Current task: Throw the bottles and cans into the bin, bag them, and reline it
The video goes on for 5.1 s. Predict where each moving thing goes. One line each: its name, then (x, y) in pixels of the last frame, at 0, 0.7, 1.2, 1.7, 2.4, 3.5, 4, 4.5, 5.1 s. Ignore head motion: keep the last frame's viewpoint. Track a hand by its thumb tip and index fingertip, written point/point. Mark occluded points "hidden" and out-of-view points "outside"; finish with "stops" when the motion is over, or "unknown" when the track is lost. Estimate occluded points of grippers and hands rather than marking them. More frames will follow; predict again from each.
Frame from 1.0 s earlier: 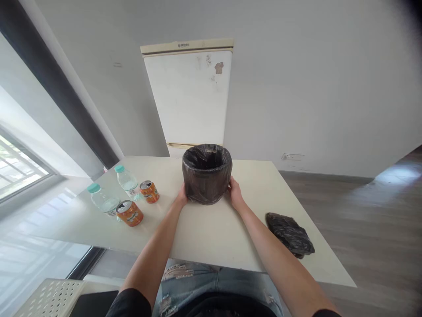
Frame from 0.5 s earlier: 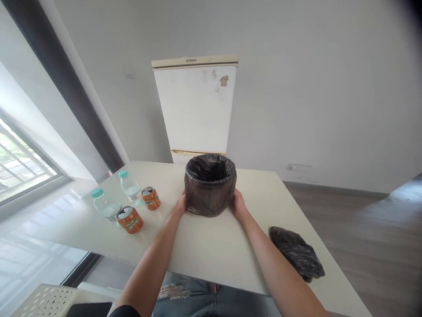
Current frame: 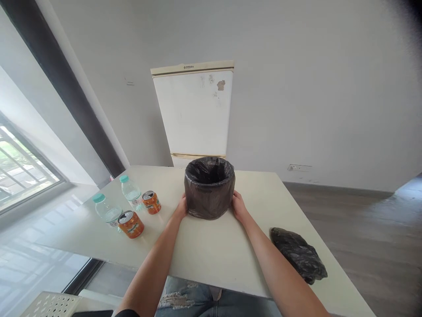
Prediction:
clear plastic bottle with teal cap: (109, 213) (109, 213) (109, 213) (109, 213) (109, 213) (161, 160) (222, 174) (224, 183) (226, 184)
left hand: (192, 190)/(194, 189) (192, 190)/(194, 191) (192, 190)/(195, 189) (191, 189)/(193, 188) (120, 212)/(120, 208) (174, 156)/(150, 142) (229, 170)/(220, 170) (220, 182)/(221, 181) (124, 160)/(121, 158)

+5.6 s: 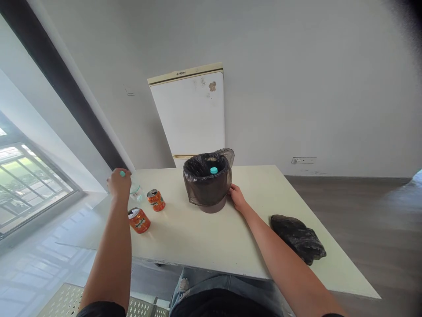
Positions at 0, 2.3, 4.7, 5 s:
clear plastic bottle with teal cap: (134, 190) (205, 169) stops
orange soda can: (139, 221) (139, 221) (145, 186) (147, 186)
left hand: (129, 172)/(128, 173) (152, 177)/(144, 175) (158, 191)/(148, 186) (159, 193)/(150, 189)

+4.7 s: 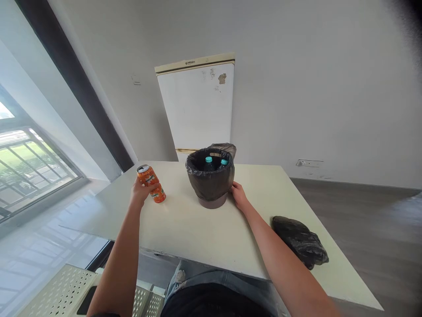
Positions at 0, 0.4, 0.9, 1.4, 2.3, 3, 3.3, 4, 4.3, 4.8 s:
orange soda can: (147, 177) (149, 177) (148, 177) (149, 176) (165, 123) (212, 131) (224, 129) (229, 145) (222, 145) (202, 160)
orange soda can: (158, 194) (158, 194) (158, 194) (159, 194) (183, 156) (209, 159) (211, 157) hidden hidden hidden
left hand: (160, 183)/(150, 178) (160, 185)/(152, 180) (160, 184)/(152, 183) (161, 185)/(151, 184) (183, 141)/(172, 134) (217, 151)/(209, 143) (219, 162)/(214, 154) (211, 172)/(208, 169) (203, 155)/(202, 157) (179, 187)/(181, 192)

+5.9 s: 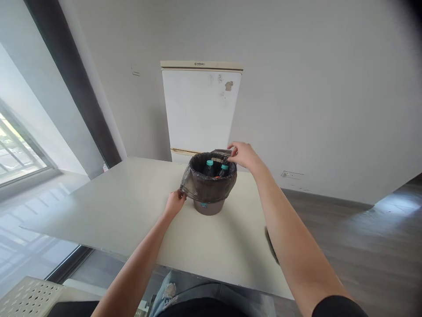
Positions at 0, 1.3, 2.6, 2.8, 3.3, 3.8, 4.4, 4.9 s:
black trash bag: (209, 179) (212, 164) (213, 162) (216, 162) (214, 160) (217, 167) stops
left hand: (184, 195)/(185, 200) (158, 157)/(158, 158) (157, 158)/(166, 157) (178, 177)/(183, 164) (168, 140)/(178, 141) (208, 148)/(214, 150) (221, 153)/(222, 153) (213, 151)/(215, 150)
right hand: (227, 162)/(225, 149) (257, 146)/(262, 151) (262, 160)/(260, 157) (245, 178)/(240, 164) (257, 145)/(249, 148) (227, 148)/(224, 146) (215, 159)/(219, 152) (216, 159)/(221, 162)

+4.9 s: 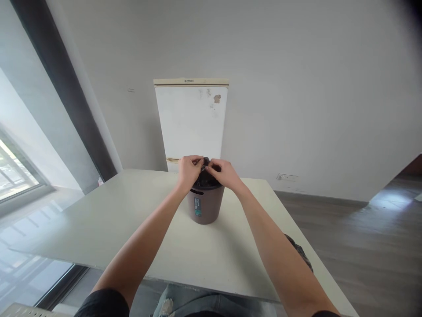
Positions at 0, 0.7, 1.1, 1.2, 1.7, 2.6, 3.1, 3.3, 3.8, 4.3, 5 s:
black trash bag: (206, 177) (206, 177) (206, 174) (205, 173) (203, 174) (201, 171) (211, 147) (250, 149) (255, 175) (240, 185) (249, 194)
left hand: (204, 160)/(206, 159) (209, 166)/(210, 171) (199, 161)/(197, 160) (192, 163)/(191, 161) (183, 163)/(183, 160) (176, 178)/(183, 176) (185, 194)/(189, 194) (185, 195)/(189, 193) (188, 198)/(189, 201) stops
right hand: (207, 167)/(212, 170) (213, 168)/(211, 172) (216, 168)/(216, 172) (220, 169)/(221, 174) (230, 173)/(232, 180) (200, 153)/(203, 159) (255, 102)/(251, 114) (304, 83)/(299, 99) (293, 143)/(289, 151) (275, 170)/(269, 175) (282, 179)/(277, 180)

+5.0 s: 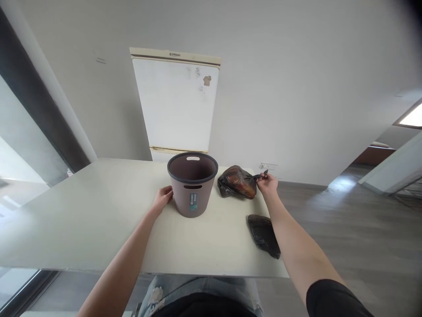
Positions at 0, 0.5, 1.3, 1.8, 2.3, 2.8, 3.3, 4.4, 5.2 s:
black trash bag: (263, 235) (263, 235) (254, 226) hidden (208, 240) (213, 264) (222, 273) (195, 259) (183, 301)
left hand: (177, 191)/(175, 194) (177, 190)/(175, 194) (174, 187)/(170, 190) (176, 201)/(166, 193) (178, 210)/(180, 222) (211, 235)/(198, 253) (205, 255)/(192, 256) (141, 209)/(139, 211) (176, 220)/(180, 226)
right hand: (267, 168)/(262, 169) (258, 177)/(257, 180) (254, 220)/(251, 216) (245, 211)/(237, 203) (232, 213)/(226, 213) (234, 225)/(231, 233) (236, 230)/(232, 233) (268, 258)/(260, 235) (223, 246)/(216, 244)

